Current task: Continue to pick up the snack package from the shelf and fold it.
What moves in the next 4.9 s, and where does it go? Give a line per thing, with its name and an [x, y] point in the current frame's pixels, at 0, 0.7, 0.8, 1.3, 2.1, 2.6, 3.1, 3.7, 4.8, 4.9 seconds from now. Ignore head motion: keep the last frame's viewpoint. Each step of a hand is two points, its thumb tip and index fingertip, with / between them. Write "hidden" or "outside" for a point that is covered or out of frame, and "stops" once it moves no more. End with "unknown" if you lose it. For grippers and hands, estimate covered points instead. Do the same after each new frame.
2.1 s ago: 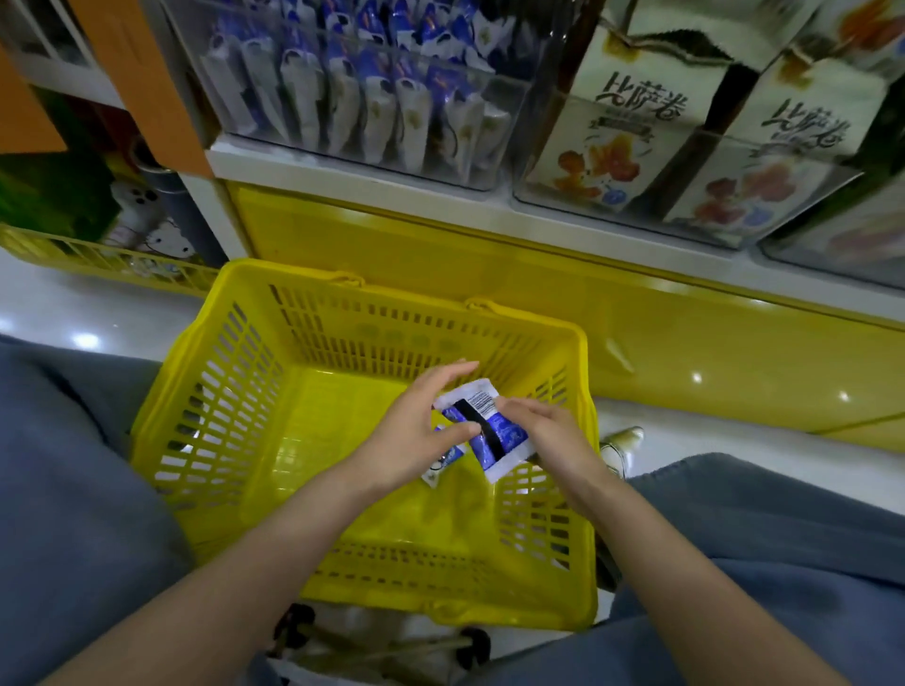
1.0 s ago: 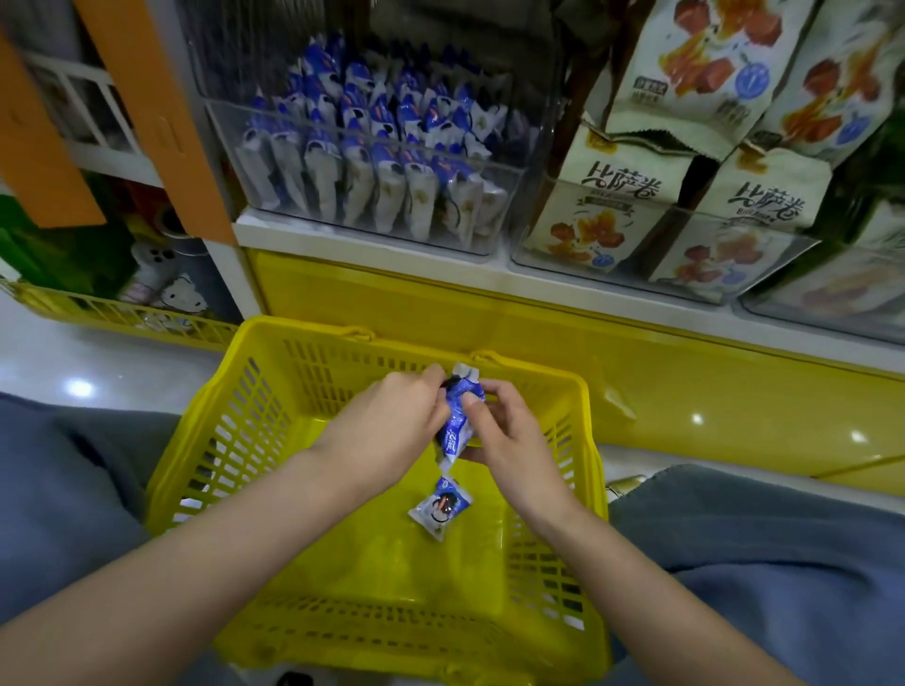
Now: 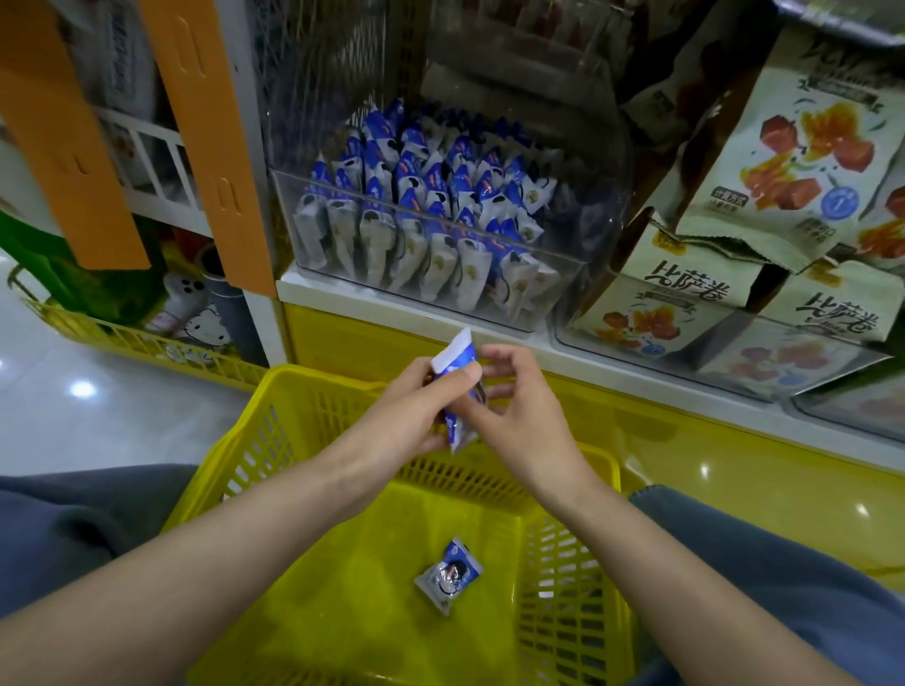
blue and white cookie packet: [458, 388] [437, 358] [442, 318] [460, 82] [437, 131] hidden hidden hidden hidden hidden
blue and white cookie packet: hidden hidden hidden hidden hidden hidden [476, 133] [428, 301] [448, 367] [440, 384]
left hand: [474, 371]/[479, 370] [414, 299]/[432, 330] [393, 243]/[408, 272] [371, 179]/[366, 212] [374, 182]/[364, 211] [375, 184]/[367, 209] [371, 188]/[367, 216] [414, 263]/[410, 256] [408, 344]/[423, 343] [398, 339]/[418, 346]
right hand: [442, 387]/[472, 349] [437, 370]/[436, 354] [448, 326]/[441, 313] [449, 86]/[462, 104] [422, 143]/[428, 134] [455, 142]/[471, 159] [478, 88]/[477, 106] [453, 253]/[449, 250] [461, 396]/[464, 375] [434, 425]/[451, 376]

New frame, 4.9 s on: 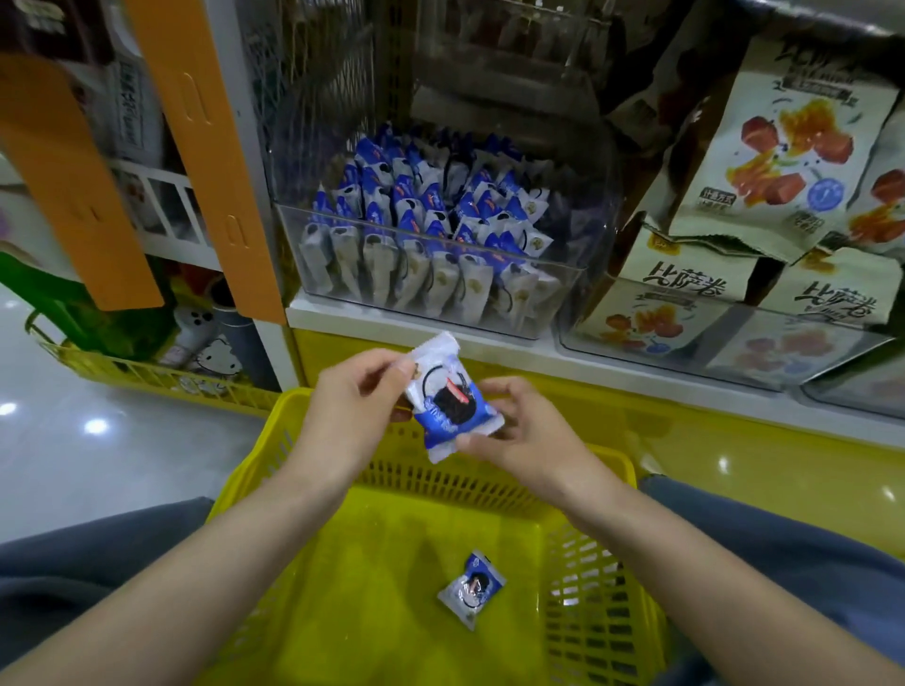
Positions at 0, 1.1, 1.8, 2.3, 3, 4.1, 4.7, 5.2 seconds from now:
blue and white cookie packet: [451, 397] [455, 348] [461, 377] [463, 394] [459, 404] [433, 370] [474, 102] [459, 153]
left hand: [408, 356]/[427, 362] [413, 338]/[448, 369] [439, 378]/[432, 331] [441, 389]/[455, 373] [443, 413]/[449, 366] [397, 319]/[428, 351] [386, 204]/[381, 213] [380, 215]/[372, 240]
right hand: [448, 438]/[461, 389] [484, 343]/[487, 340] [472, 367]/[463, 362] [457, 384]/[466, 382] [451, 388]/[465, 384] [433, 397]/[433, 364] [472, 104]/[490, 95] [454, 161]/[475, 162]

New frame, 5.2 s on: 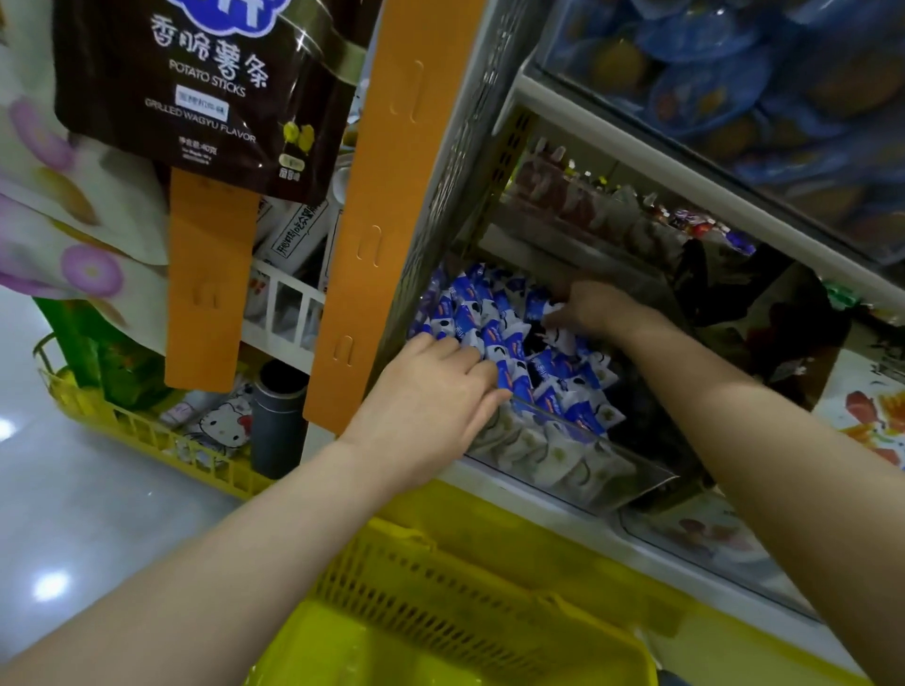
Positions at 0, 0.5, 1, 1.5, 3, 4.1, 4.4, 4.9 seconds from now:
blue and white cookie packet: hidden hidden hidden hidden [529, 638] [527, 572] [515, 616] [527, 636]
left hand: [506, 383]/[477, 392] [507, 380]/[480, 388] [506, 380]/[481, 389] [505, 380]/[479, 394] [519, 569]/[527, 599] [489, 525]/[511, 544] [515, 558]/[527, 576] [529, 568]/[532, 596]
right hand: [539, 317]/[556, 321] [519, 332]/[532, 319] [556, 295]/[555, 296] [541, 321]/[557, 337] [535, 574]/[537, 592] [531, 606]/[528, 568] [507, 605]/[515, 543] [530, 569]/[538, 588]

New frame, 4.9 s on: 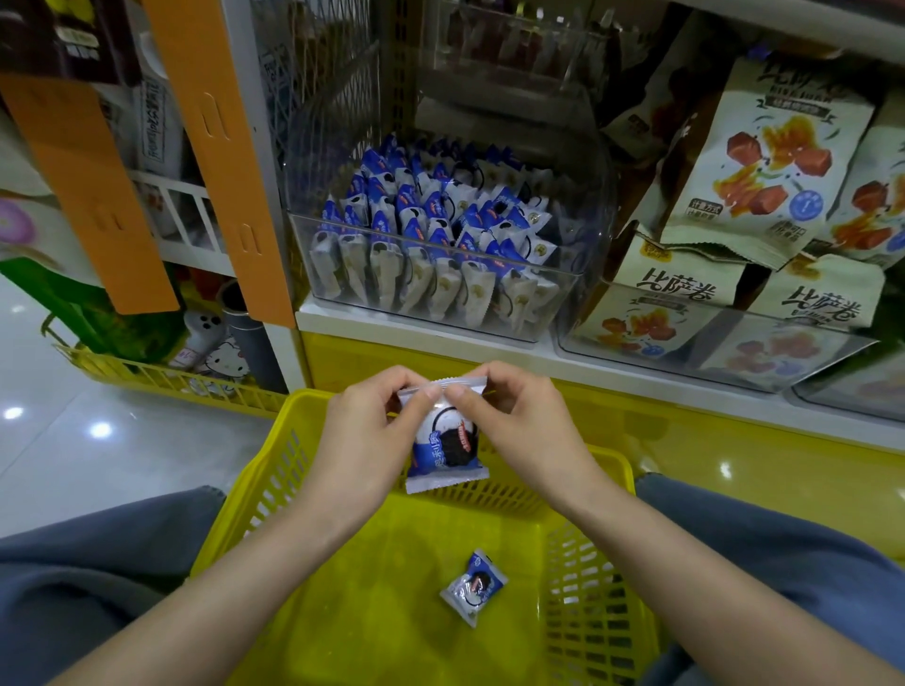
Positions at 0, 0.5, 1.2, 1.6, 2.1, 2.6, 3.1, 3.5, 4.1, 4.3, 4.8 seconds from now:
blue and white cookie packet: [444, 433] [463, 381] [438, 403] [449, 412] [445, 424] [434, 432] [421, 428] [444, 420] [430, 397] [434, 389] [438, 375]
left hand: [439, 381]/[444, 402] [416, 367]/[430, 391] [432, 402]/[415, 368] [430, 418]/[436, 385] [424, 423]/[434, 391] [421, 405]/[408, 411] [399, 385]/[415, 405] [426, 399]/[440, 413] [388, 365]/[415, 391] [406, 366]/[426, 378] [428, 374]/[429, 355]
right hand: [444, 384]/[445, 394] [482, 351]/[482, 352] [445, 404]/[426, 409] [438, 411]/[448, 401] [441, 403]/[439, 392] [419, 426]/[426, 401] [395, 449]/[423, 389] [407, 451]/[443, 393] [455, 385]/[444, 386] [454, 395]/[448, 381] [443, 415]/[437, 389]

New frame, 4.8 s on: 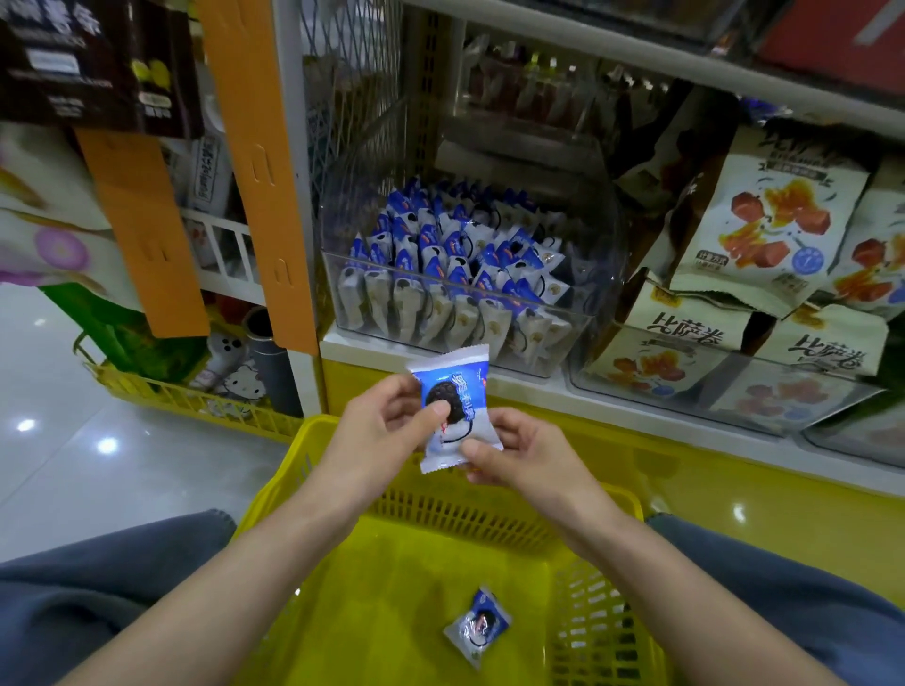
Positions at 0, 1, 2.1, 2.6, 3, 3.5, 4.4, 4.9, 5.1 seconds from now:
blue and white cookie packet: [455, 407] [502, 189] hidden hidden hidden hidden hidden hidden hidden
blue and white cookie packet: hidden hidden hidden hidden [479, 171] [463, 399] [459, 474] [454, 418] [465, 454]
left hand: [446, 406]/[447, 388] [420, 263]/[409, 283] [419, 263]/[406, 277] [415, 262]/[407, 282] [415, 259]/[420, 261] [462, 370]/[453, 372] [452, 407]/[469, 425] [427, 390]/[441, 394] [449, 412]/[472, 417]
right hand: [459, 447]/[453, 420] [507, 195]/[518, 198] [511, 196]/[515, 216] [512, 213]/[525, 227] [491, 122]/[498, 124] [483, 361]/[483, 354] [458, 419]/[459, 423] [477, 433]/[479, 411] [458, 440]/[459, 405]

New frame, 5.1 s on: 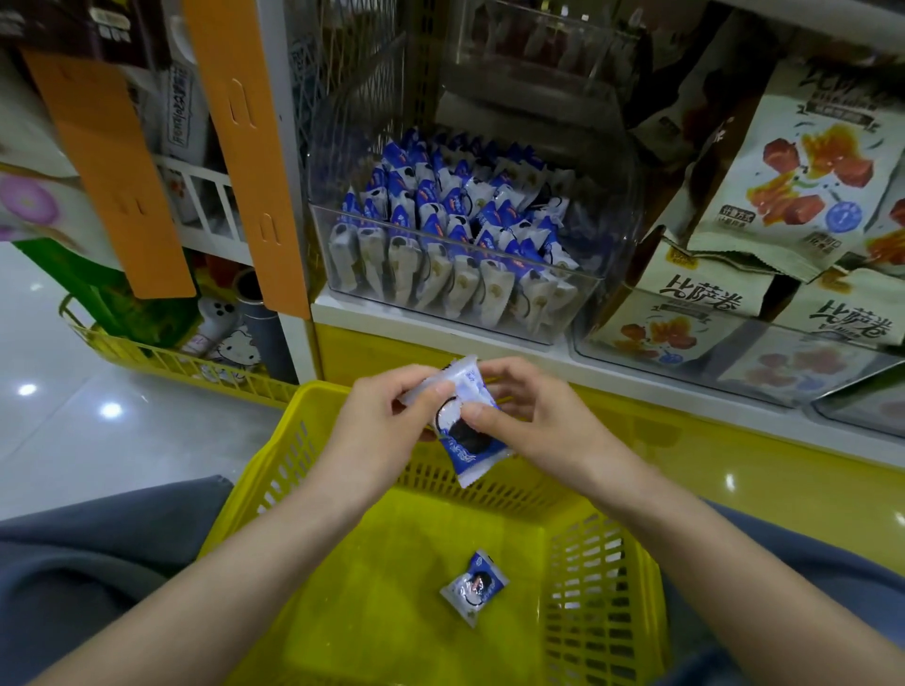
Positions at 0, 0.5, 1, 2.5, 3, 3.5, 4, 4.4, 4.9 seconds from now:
blue and white cookie packet: [462, 421] [462, 435] [454, 363] [458, 396] [446, 413] [452, 403] [435, 372] [459, 343] [425, 180]
left hand: [446, 378]/[470, 383] [447, 377]/[450, 406] [416, 340]/[459, 385] [445, 374]/[453, 360] [439, 369]/[436, 380] [462, 374]/[462, 368] [412, 321]/[450, 338] [466, 342]/[468, 332] [421, 177]/[416, 146]
right hand: [455, 407]/[457, 371] [456, 385]/[462, 399] [479, 375]/[478, 374] [447, 390]/[457, 362] [436, 405]/[443, 375] [441, 394]/[458, 360] [462, 397]/[457, 378] [478, 370]/[483, 340] [469, 169]/[456, 153]

